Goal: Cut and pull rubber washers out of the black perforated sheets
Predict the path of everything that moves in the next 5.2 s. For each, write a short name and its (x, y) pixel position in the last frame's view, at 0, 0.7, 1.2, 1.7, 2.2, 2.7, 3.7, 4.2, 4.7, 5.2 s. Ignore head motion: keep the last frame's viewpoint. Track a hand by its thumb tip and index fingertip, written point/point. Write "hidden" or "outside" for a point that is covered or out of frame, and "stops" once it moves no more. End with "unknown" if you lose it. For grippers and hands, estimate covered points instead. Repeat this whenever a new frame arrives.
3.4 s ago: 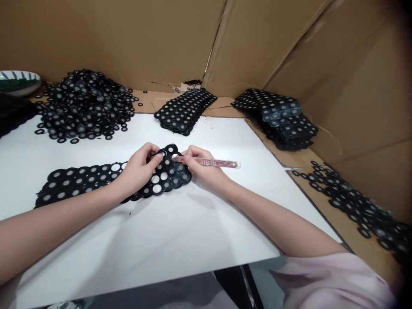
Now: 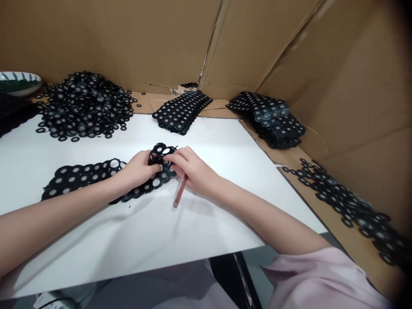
red-handled craft knife: (180, 189) (252, 124) (301, 171) (350, 139) (204, 170) (205, 174) (203, 176) (195, 175) (212, 174) (213, 170)
left hand: (163, 166)/(164, 165) (167, 170)/(165, 165) (169, 163)/(166, 160) (169, 162)/(168, 163) (157, 157)/(168, 149) (156, 159)/(165, 151) (163, 155)/(164, 158) (163, 161)/(165, 163) (153, 151)/(152, 154) (169, 164)/(158, 149)
right hand: (175, 166)/(165, 163) (239, 117)/(243, 123) (308, 182)/(315, 178) (317, 118)/(263, 139) (184, 158)/(188, 160) (184, 160)/(183, 166) (183, 161)/(187, 170) (175, 161)/(179, 169) (187, 161)/(191, 172) (186, 159)/(194, 167)

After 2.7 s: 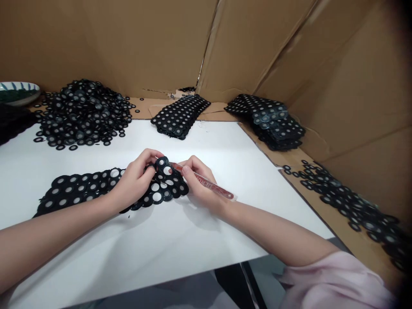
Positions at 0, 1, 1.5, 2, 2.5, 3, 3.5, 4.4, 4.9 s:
red-handled craft knife: (205, 181) (203, 183) (194, 182) (212, 182) (213, 176) (211, 172) (211, 176) (212, 187) (201, 196)
left hand: (154, 166)/(164, 158) (161, 163)/(163, 165) (162, 168)/(164, 170) (151, 159)/(150, 161) (168, 171)/(156, 156) (161, 161)/(152, 171) (152, 165)/(153, 167) (160, 172)/(167, 170) (162, 170)/(162, 175)
right hand: (183, 167)/(183, 174) (182, 168)/(186, 177) (174, 168)/(178, 176) (186, 169)/(190, 180) (185, 166)/(193, 174) (185, 168)/(196, 175) (185, 169)/(195, 178) (185, 176)/(191, 186) (177, 177)/(181, 185)

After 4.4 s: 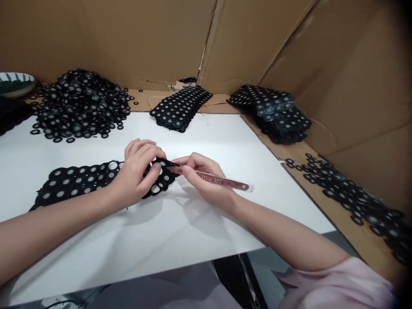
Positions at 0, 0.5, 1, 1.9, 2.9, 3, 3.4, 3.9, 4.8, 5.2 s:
red-handled craft knife: (211, 179) (201, 187) (208, 175) (196, 180) (207, 172) (202, 184) (228, 164) (204, 158) (200, 158) (200, 158)
left hand: (158, 164)/(165, 162) (160, 162)/(161, 167) (157, 159)/(157, 160) (164, 170)/(158, 156) (164, 160)/(163, 163) (163, 162)/(162, 162) (162, 166)/(164, 164) (156, 166)/(168, 167) (172, 168)/(172, 172) (166, 166)/(164, 168)
right hand: (183, 167)/(190, 177) (176, 168)/(180, 176) (180, 164)/(188, 172) (177, 167)/(182, 173) (181, 160)/(181, 168) (178, 163)/(176, 169) (203, 144)/(206, 149) (204, 153)/(195, 152) (177, 174)/(184, 179) (173, 175)/(179, 178)

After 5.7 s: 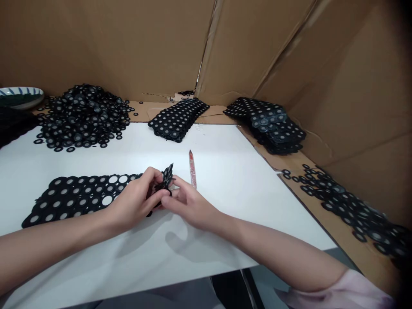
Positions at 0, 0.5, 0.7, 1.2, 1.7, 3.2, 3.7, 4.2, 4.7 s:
black perforated rubber sheet: (103, 194) (104, 192) (104, 192) (104, 191) (102, 193) (115, 202) (107, 196) (108, 199) (114, 201)
left hand: (165, 190)/(161, 186) (161, 182)/(160, 184) (162, 188)/(164, 184) (159, 186)/(163, 191) (155, 182)/(163, 180) (142, 157)/(146, 160) (165, 193)/(158, 197) (156, 178)/(163, 179) (167, 179)/(167, 188)
right hand: (161, 196)/(165, 192) (164, 186)/(161, 198) (165, 187)/(162, 200) (163, 190)/(162, 196) (162, 198)/(160, 192) (172, 191)/(174, 188) (163, 192)/(166, 194) (167, 196)/(163, 195) (169, 192)/(168, 193)

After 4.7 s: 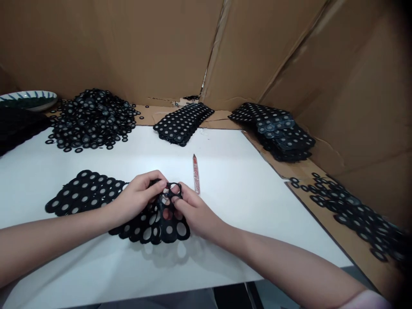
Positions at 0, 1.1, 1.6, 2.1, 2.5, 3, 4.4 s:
black perforated rubber sheet: (117, 204) (121, 194) (120, 195) (125, 193) (124, 194) (125, 192) (127, 190)
left hand: (170, 184)/(169, 193) (168, 215)/(149, 213) (167, 214)/(154, 214) (160, 208)/(154, 204) (148, 184)/(141, 203) (154, 190)/(148, 202) (163, 203)/(164, 200)
right hand: (171, 198)/(170, 198) (173, 194)/(174, 187) (164, 201)/(174, 195) (163, 202)/(174, 216) (164, 201)/(164, 208) (163, 202)/(173, 200) (164, 210)/(171, 228)

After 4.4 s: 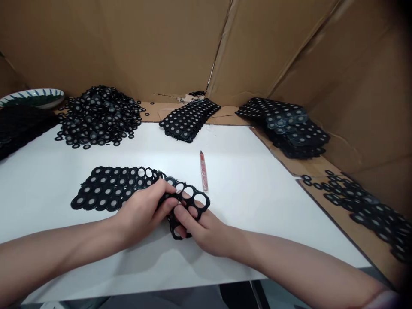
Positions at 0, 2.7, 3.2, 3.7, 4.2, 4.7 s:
black perforated rubber sheet: (136, 186) (143, 203) (149, 196) (152, 179) (174, 170) (168, 178)
right hand: (174, 206)/(181, 225) (196, 184)/(188, 180) (185, 185)/(183, 179) (173, 163)/(174, 166) (174, 151)/(171, 155) (160, 177)/(156, 179)

